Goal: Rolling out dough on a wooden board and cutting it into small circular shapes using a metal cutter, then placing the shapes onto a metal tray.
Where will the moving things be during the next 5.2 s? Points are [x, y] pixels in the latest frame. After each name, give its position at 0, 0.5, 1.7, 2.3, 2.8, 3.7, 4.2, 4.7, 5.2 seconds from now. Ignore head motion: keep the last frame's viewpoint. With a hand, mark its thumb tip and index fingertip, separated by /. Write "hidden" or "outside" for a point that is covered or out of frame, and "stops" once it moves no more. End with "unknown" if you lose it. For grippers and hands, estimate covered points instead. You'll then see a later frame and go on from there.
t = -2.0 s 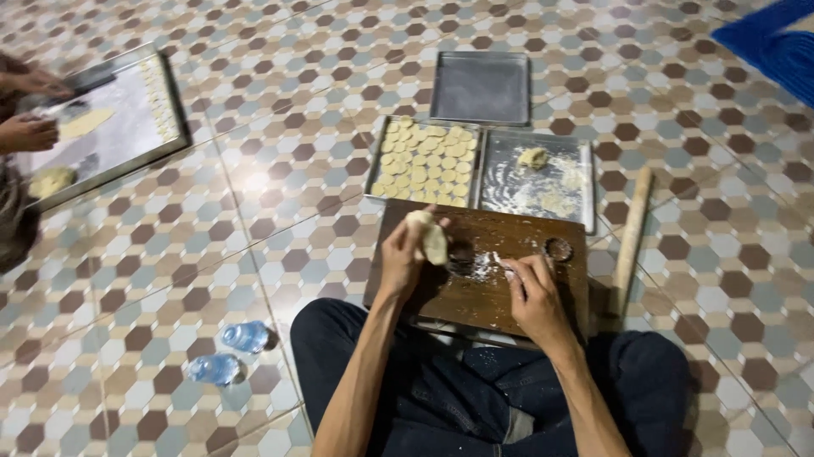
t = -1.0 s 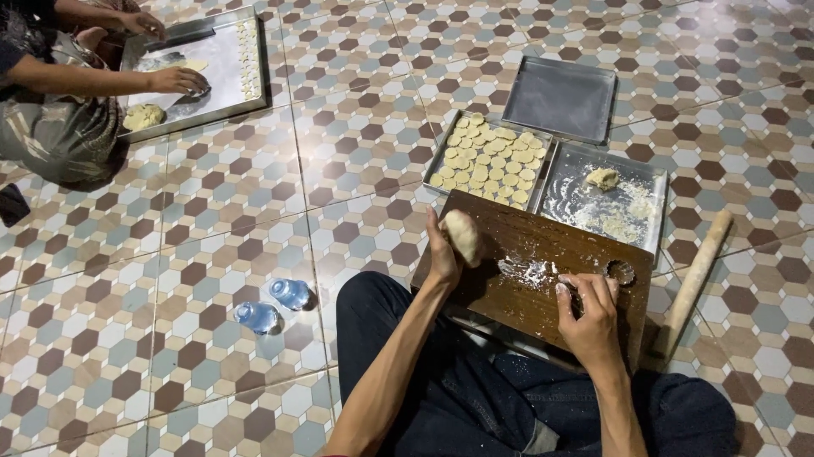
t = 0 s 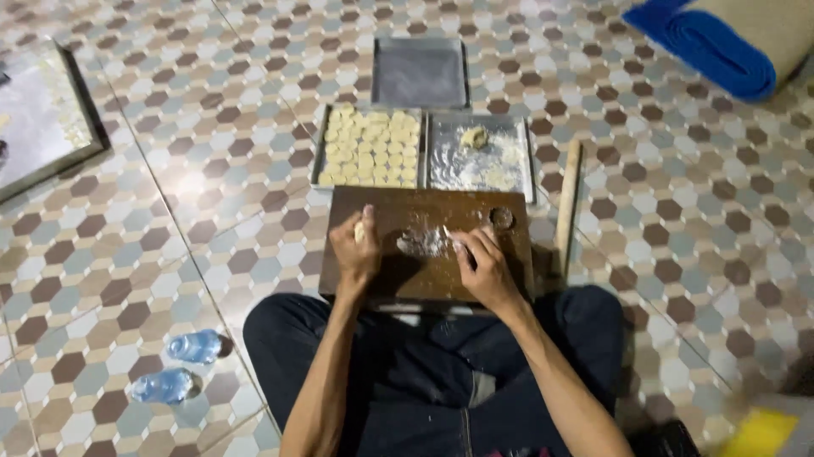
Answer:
large piece of pale dough: [360, 231] [437, 218] [441, 238] [439, 242] [435, 240] [433, 222] [435, 226] [439, 226] [417, 240]
left hand: [370, 210]/[372, 243] [445, 232]/[433, 214] [447, 220]/[430, 239] [427, 210]/[426, 226] [418, 200]/[413, 242] [423, 203]/[414, 230] [417, 200]/[429, 220] [428, 214]/[436, 225] [385, 204]/[401, 248]
right hand: [457, 244]/[449, 238] [473, 238]/[464, 232] [442, 260]/[446, 252] [437, 257]/[435, 235] [434, 242]/[429, 239] [437, 231]/[432, 218] [419, 242]/[446, 189] [433, 227]/[440, 227] [436, 214]/[423, 207]

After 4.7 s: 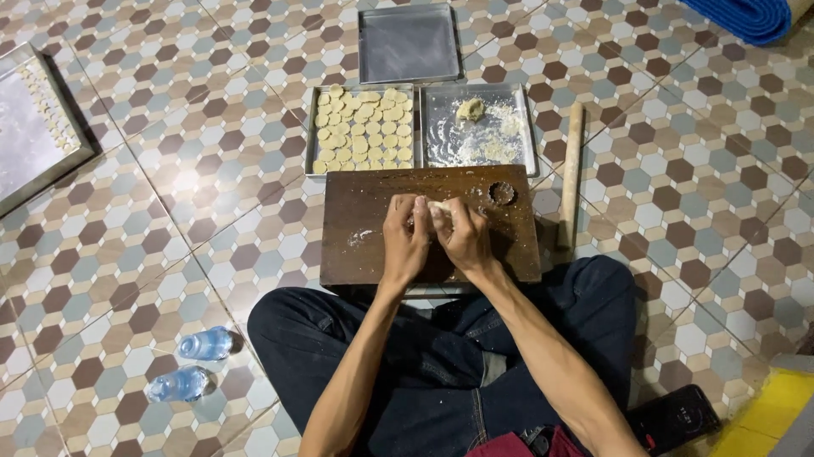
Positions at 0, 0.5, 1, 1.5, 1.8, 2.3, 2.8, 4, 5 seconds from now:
large piece of pale dough: [435, 211] [414, 227] [420, 214] [420, 218] [421, 220] [430, 210] [421, 218] [413, 207] [426, 195]
left hand: [423, 199]/[432, 210] [378, 193]/[398, 235] [384, 196]/[413, 213] [401, 178]/[405, 221] [402, 176]/[410, 228] [404, 176]/[418, 218] [393, 176]/[414, 222] [367, 179]/[390, 222] [425, 192]/[420, 184]
right hand: [430, 212]/[437, 211] [430, 199]/[418, 193] [446, 178]/[433, 213] [417, 184]/[415, 204] [441, 181]/[430, 220] [455, 170]/[429, 187] [439, 178]/[434, 214] [415, 202]/[422, 222] [455, 163]/[425, 180]

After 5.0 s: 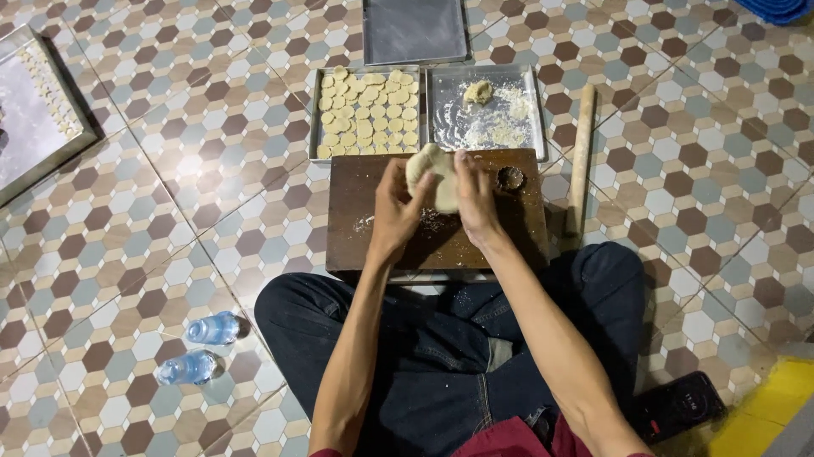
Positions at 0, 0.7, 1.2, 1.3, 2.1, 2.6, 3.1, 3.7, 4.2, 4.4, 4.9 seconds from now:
large piece of pale dough: [434, 176] [434, 200] [437, 208] [436, 205] [443, 212] [432, 195] [430, 193] [432, 182] [421, 191] stops
left hand: [432, 173]/[428, 166] [429, 171]/[429, 201] [441, 182]/[436, 195] [436, 181]/[433, 193] [428, 181]/[437, 191] [427, 180]/[421, 187] [439, 194]/[430, 189] [432, 189]/[430, 195] [407, 169]/[412, 183] [392, 172]/[408, 179] [403, 180]/[409, 175]
right hand: [463, 144]/[432, 162] [449, 161]/[444, 183] [440, 168]/[418, 144] [445, 164]/[434, 160] [448, 173]/[437, 158] [429, 180]/[433, 184] [434, 175]/[435, 166] [420, 179]/[429, 195] [420, 180]/[434, 204] [411, 182]/[414, 179] [431, 165]/[419, 181]

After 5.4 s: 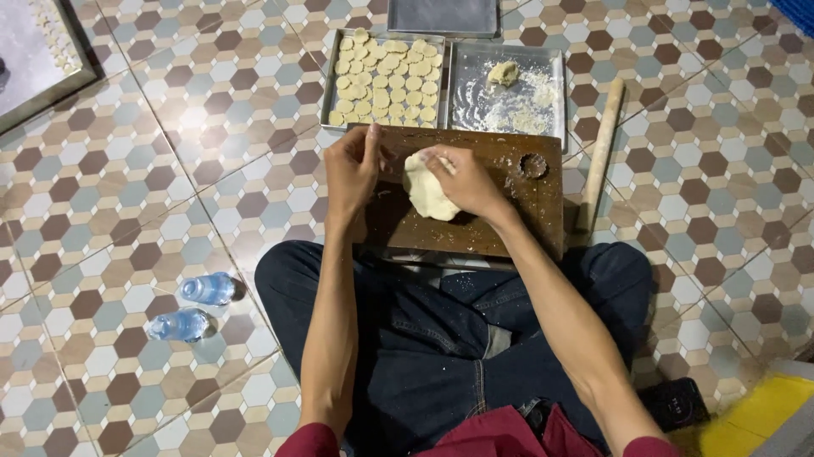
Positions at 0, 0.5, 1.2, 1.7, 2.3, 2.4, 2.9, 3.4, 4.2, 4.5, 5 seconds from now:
large piece of pale dough: [431, 184] [424, 182] [440, 174] [447, 179] [454, 162] [450, 162] [451, 173] [450, 181] [447, 186] [442, 178] [446, 177]
left hand: [374, 126]/[388, 134] [377, 112]/[378, 119] [390, 125]/[383, 136] [390, 125]/[383, 135] [385, 114]/[387, 115] [410, 126]/[415, 128] [429, 133]/[433, 170] [441, 146]/[446, 137] [429, 128]/[437, 161] [418, 124]/[436, 158] [429, 125]/[431, 152]
right hand: [424, 160]/[420, 166] [402, 189]/[421, 154] [429, 185]/[434, 148] [435, 212]/[441, 175] [474, 147]/[459, 150] [475, 140]/[458, 148] [468, 144]/[455, 149] [444, 153]/[442, 156] [451, 155]/[457, 186] [445, 145]/[442, 162] [463, 157]/[455, 161]

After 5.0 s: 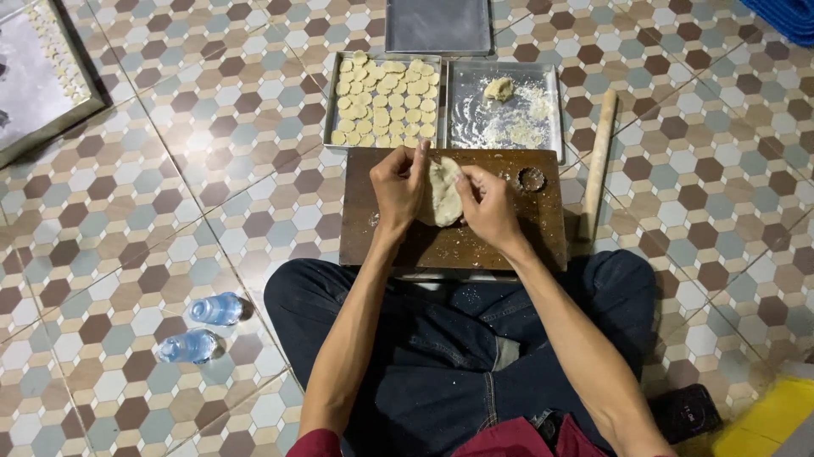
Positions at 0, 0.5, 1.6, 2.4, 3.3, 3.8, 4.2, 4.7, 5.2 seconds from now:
large piece of pale dough: [441, 192] [442, 204] [436, 188] [438, 209] [450, 186] [443, 208] [449, 185] [450, 205] [442, 192]
left hand: [422, 142]/[425, 168] [439, 152]/[431, 174] [393, 139]/[426, 176] [431, 158]/[427, 187] [436, 153]/[445, 150] [416, 145]/[420, 180] [406, 140]/[423, 125] [434, 151]/[429, 183] [393, 145]/[419, 185]
right hand: [457, 172]/[450, 176] [441, 191]/[440, 193] [454, 159]/[446, 186] [442, 178]/[441, 187] [437, 167]/[439, 183] [437, 175]/[438, 188] [468, 160]/[454, 166] [446, 182]/[457, 204] [450, 171]/[463, 197]

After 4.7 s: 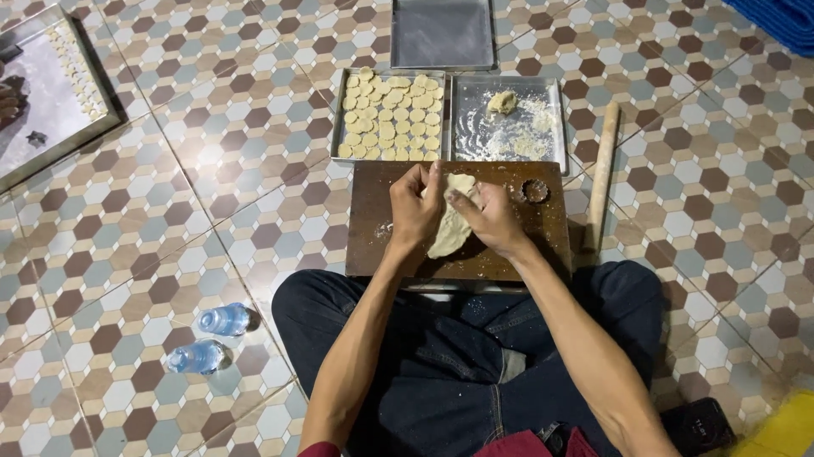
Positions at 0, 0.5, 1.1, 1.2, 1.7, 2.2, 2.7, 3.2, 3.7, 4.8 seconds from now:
round metal cutter: [535, 192] [535, 192] [535, 192] [535, 192] [529, 189] [554, 152] [539, 167] stops
wooden rolling pin: [602, 176] [602, 176] [602, 176] [602, 176] [602, 176] [602, 176] [604, 177] [620, 170] [503, 171] [468, 194]
left hand: [437, 163]/[433, 195] [398, 159]/[424, 197] [442, 165]/[423, 207] [438, 188]/[426, 188] [483, 206]/[468, 169] [497, 215]/[477, 170] [496, 210]/[462, 185] [494, 210]/[471, 200] [389, 144]/[404, 159] [445, 165]/[415, 158]
right hand: [450, 193]/[460, 215] [453, 183]/[467, 207] [463, 206]/[475, 188] [470, 206]/[479, 196] [519, 197]/[526, 179] [545, 156]/[554, 140] [581, 170]/[597, 171] [595, 171]/[606, 172] [524, 198]/[518, 184] [484, 189]/[503, 166]

